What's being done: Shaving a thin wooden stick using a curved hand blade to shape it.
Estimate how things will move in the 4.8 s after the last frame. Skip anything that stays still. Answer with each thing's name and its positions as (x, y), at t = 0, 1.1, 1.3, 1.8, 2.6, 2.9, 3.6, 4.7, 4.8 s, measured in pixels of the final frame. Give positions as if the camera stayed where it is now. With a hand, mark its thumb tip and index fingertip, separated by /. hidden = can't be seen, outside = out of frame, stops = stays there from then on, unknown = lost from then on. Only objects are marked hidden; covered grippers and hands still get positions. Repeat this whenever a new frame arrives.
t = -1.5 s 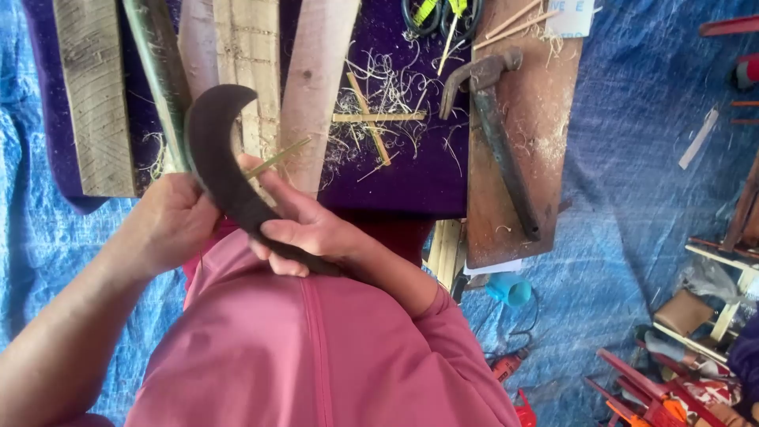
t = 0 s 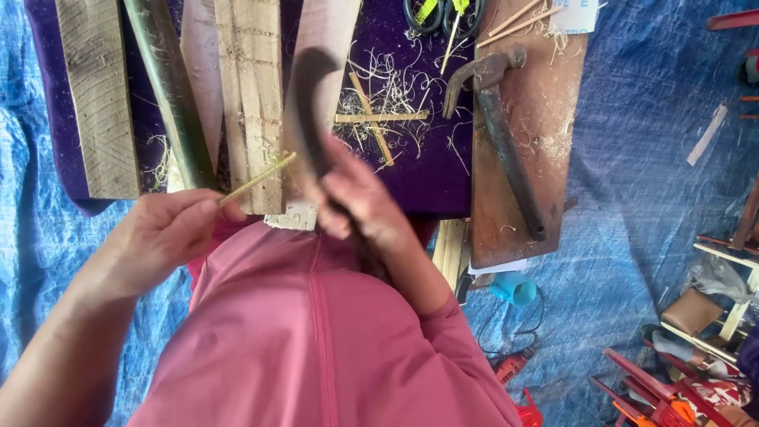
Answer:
curved hooked blade: (318, 160) (265, 179) (349, 152) (336, 151) (264, 172) (352, 144) (256, 175) (265, 172) (306, 162)
thin wooden stick: (243, 189) (275, 171) (239, 180) (235, 173) (274, 167) (222, 192) (270, 164) (281, 165) (255, 180)
left hand: (217, 204)/(246, 227) (250, 190)/(266, 193) (209, 204)/(238, 175) (210, 191)/(236, 172) (235, 198)/(256, 186) (193, 223)/(227, 217) (236, 189)/(261, 184) (246, 187)/(261, 174) (234, 196)/(250, 180)
right hand: (326, 181)/(317, 132) (298, 215)/(271, 148) (353, 170)/(350, 107) (340, 172)/(335, 112) (289, 208)/(268, 196) (355, 164)/(344, 120) (287, 217)/(275, 145) (293, 210)/(271, 193) (321, 189)/(294, 155)

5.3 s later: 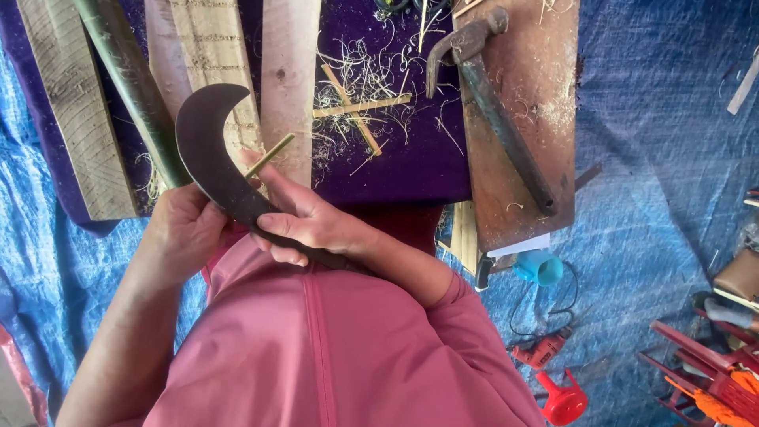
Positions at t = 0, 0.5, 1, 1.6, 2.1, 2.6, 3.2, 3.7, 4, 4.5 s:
curved hooked blade: (228, 190) (224, 187) (314, 145) (252, 176) (276, 168) (291, 168) (316, 155) (305, 154) (248, 180) (237, 185)
thin wooden stick: (251, 172) (244, 169) (206, 190) (235, 180) (242, 192) (253, 178) (240, 180) (239, 188) (235, 168) (246, 166)
left hand: (235, 189)/(256, 197) (222, 197)/(240, 200) (190, 221)/(207, 200) (226, 199)/(230, 174) (230, 207)/(237, 185) (233, 196)/(250, 172) (221, 198)/(232, 177) (224, 205)/(232, 189) (216, 187)/(224, 171) (220, 193)/(230, 193)
right hand: (260, 221)/(237, 153) (257, 217)/(238, 147) (324, 168)/(308, 104) (278, 212)/(261, 145) (290, 191)/(271, 179) (305, 197)/(293, 122) (326, 176)/(316, 115) (318, 173)/(312, 140) (275, 210)/(249, 148) (270, 217)/(254, 151)

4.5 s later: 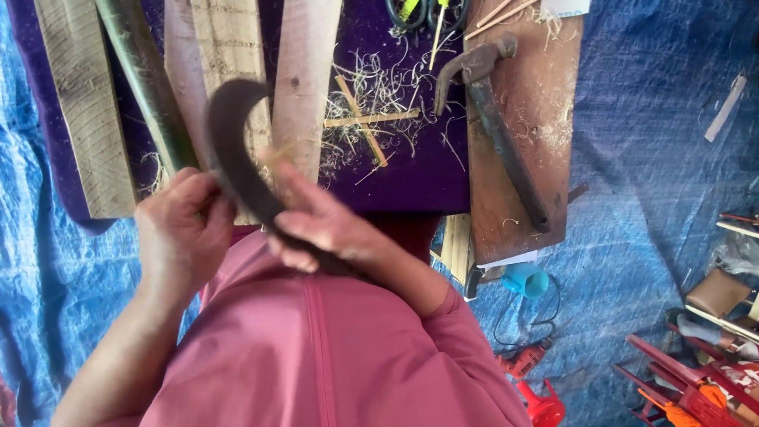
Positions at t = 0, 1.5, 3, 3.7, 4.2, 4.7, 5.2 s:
curved hooked blade: (247, 185) (354, 135) (322, 189) (358, 164) (325, 179) (350, 177) (361, 168)
thin wooden stick: (255, 166) (217, 164) (245, 181) (287, 137) (338, 155) (288, 176) (275, 179)
left hand: (227, 192)/(237, 192) (197, 194)/(218, 168) (244, 183)/(253, 184) (260, 144)/(286, 131) (307, 164)/(317, 197) (269, 179)/(261, 216) (246, 188)/(228, 240)
right hand: (279, 219)/(264, 152) (366, 160)/(334, 126) (330, 203)/(312, 144) (375, 181)/(347, 157) (342, 210)/(344, 131) (364, 201)/(350, 140) (373, 190)/(358, 127)

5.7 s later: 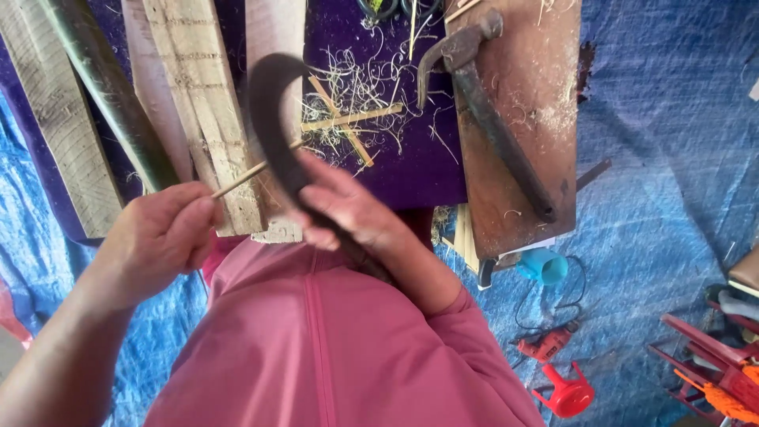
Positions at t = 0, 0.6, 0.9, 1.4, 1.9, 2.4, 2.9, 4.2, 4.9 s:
curved hooked blade: (286, 166) (215, 204) (242, 188) (295, 162) (219, 207) (216, 208) (329, 155) (223, 204) (204, 222)
thin wooden stick: (237, 181) (238, 175) (216, 188) (209, 195) (244, 185) (238, 179) (201, 191) (224, 190) (235, 188)
left hand: (212, 200)/(208, 247) (223, 193)/(248, 205) (198, 206)/(216, 237) (182, 217)/(196, 244) (217, 206)/(225, 238) (202, 213)/(210, 243) (169, 224)/(188, 212) (206, 212)/(220, 237) (216, 215)/(252, 192)
right hand: (306, 197)/(276, 162) (252, 237)/(222, 169) (266, 218)/(272, 134) (302, 186)/(293, 136) (253, 241)/(221, 191) (250, 241)/(234, 175) (332, 177)/(329, 111) (254, 240)/(237, 167) (237, 259)/(224, 170)

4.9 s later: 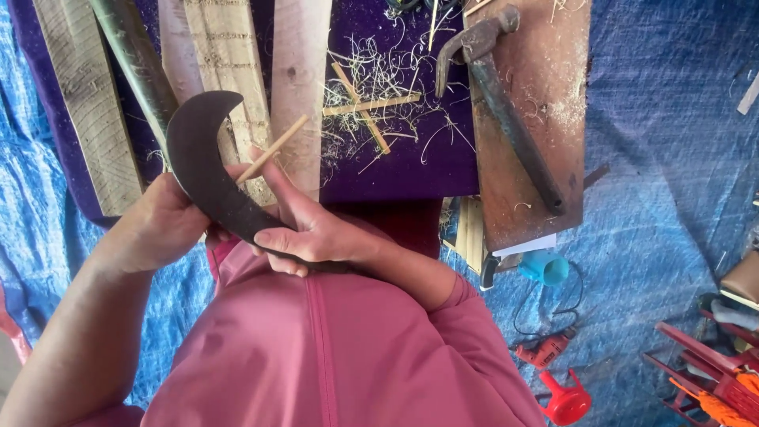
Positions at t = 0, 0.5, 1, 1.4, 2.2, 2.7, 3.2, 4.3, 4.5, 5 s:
curved hooked blade: (222, 199) (228, 194) (316, 147) (228, 192) (221, 192) (350, 130) (279, 154) (266, 167) (291, 155) (352, 130)
thin wooden stick: (250, 171) (250, 171) (224, 179) (255, 169) (250, 165) (210, 168) (247, 178) (256, 175) (253, 173) (233, 179)
left hand: (230, 196)/(266, 176) (219, 196)/(196, 233) (194, 212)/(233, 189) (232, 189)/(240, 222) (221, 184)/(238, 215) (178, 198)/(213, 199) (218, 198)/(247, 170) (235, 198)/(256, 164) (230, 200)/(251, 168) (197, 215)/(218, 182)
right hand: (254, 237)/(243, 150) (261, 232)/(240, 156) (323, 177)/(312, 117) (259, 227)/(246, 153) (254, 229)/(236, 155) (354, 152)/(352, 90) (298, 192)/(273, 167) (292, 204)/(268, 179) (311, 191)/(293, 131) (356, 151)/(352, 95)

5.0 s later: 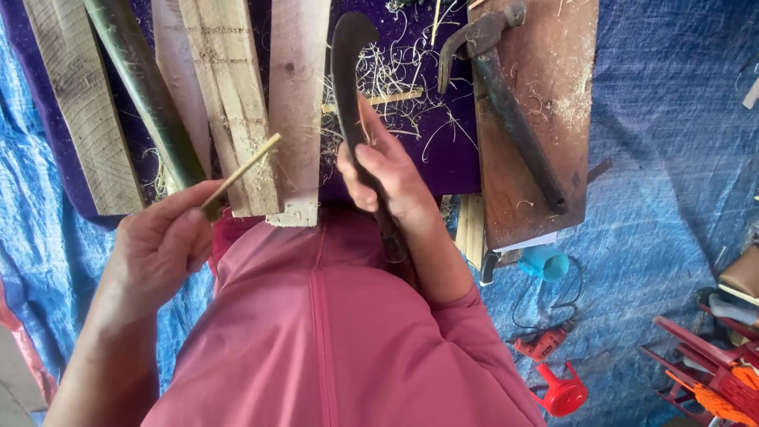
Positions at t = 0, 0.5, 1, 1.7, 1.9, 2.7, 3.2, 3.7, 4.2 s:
curved hooked blade: (352, 128) (286, 151) (259, 166) (314, 134) (313, 146) (245, 171) (257, 167) (273, 164) (224, 187)
thin wooden stick: (232, 179) (253, 177) (254, 175) (245, 177) (241, 170) (263, 158) (250, 174) (255, 179) (251, 161)
left hand: (196, 216)/(217, 182) (225, 208)/(245, 178) (224, 208)/(243, 176) (211, 207)/(245, 181) (215, 184)/(242, 174) (226, 183)/(247, 199) (220, 202)/(243, 178) (233, 205)/(249, 180) (215, 175)/(216, 211)
right hand: (357, 149)/(352, 92) (307, 185)/(286, 179) (289, 204)/(261, 169) (331, 164)/(315, 110) (330, 181)/(315, 103) (277, 207)/(249, 180) (286, 205)/(258, 179) (296, 200)/(276, 185) (262, 220)/(242, 146)

